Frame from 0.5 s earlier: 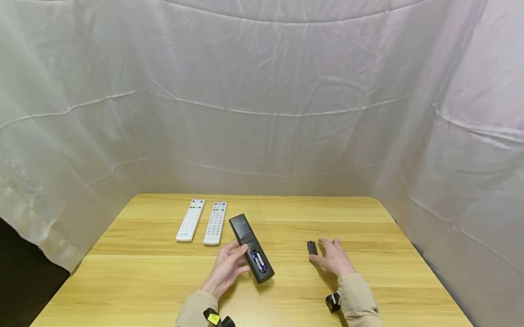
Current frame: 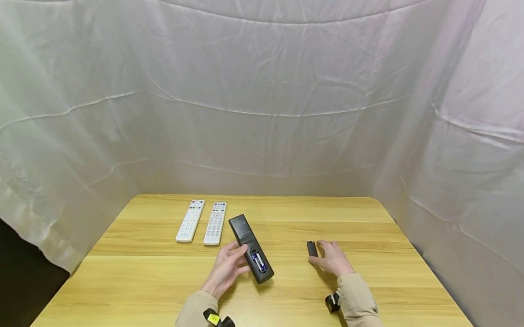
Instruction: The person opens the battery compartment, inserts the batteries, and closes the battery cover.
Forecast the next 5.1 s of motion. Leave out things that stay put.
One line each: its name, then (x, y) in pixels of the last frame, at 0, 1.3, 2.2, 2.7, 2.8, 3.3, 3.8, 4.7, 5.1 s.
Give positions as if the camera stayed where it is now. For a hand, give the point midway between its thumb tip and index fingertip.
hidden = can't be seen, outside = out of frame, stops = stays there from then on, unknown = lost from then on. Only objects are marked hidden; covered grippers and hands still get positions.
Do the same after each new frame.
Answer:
black battery cover: (312, 249) (311, 249) (305, 262) (297, 262) (295, 260) (280, 256) (267, 261) (264, 266) (263, 266)
right hand: (316, 250) (312, 247) (301, 257) (294, 256) (292, 255) (280, 251) (267, 256) (262, 261) (261, 261)

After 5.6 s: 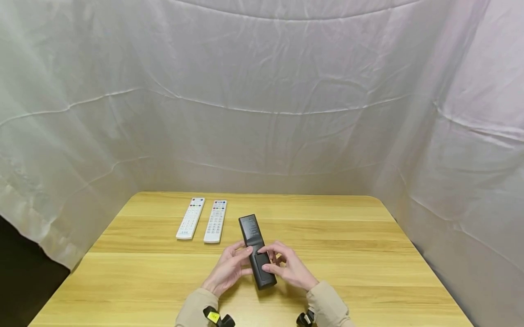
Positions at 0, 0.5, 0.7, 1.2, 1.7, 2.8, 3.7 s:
black remote control: (257, 251) (256, 250) (257, 251) (258, 252) (259, 251) (246, 235) (240, 223)
left hand: (255, 243) (255, 243) (255, 244) (255, 244) (256, 246) (245, 229) (244, 218)
right hand: (262, 259) (262, 260) (262, 260) (262, 260) (264, 254) (271, 247) (272, 248)

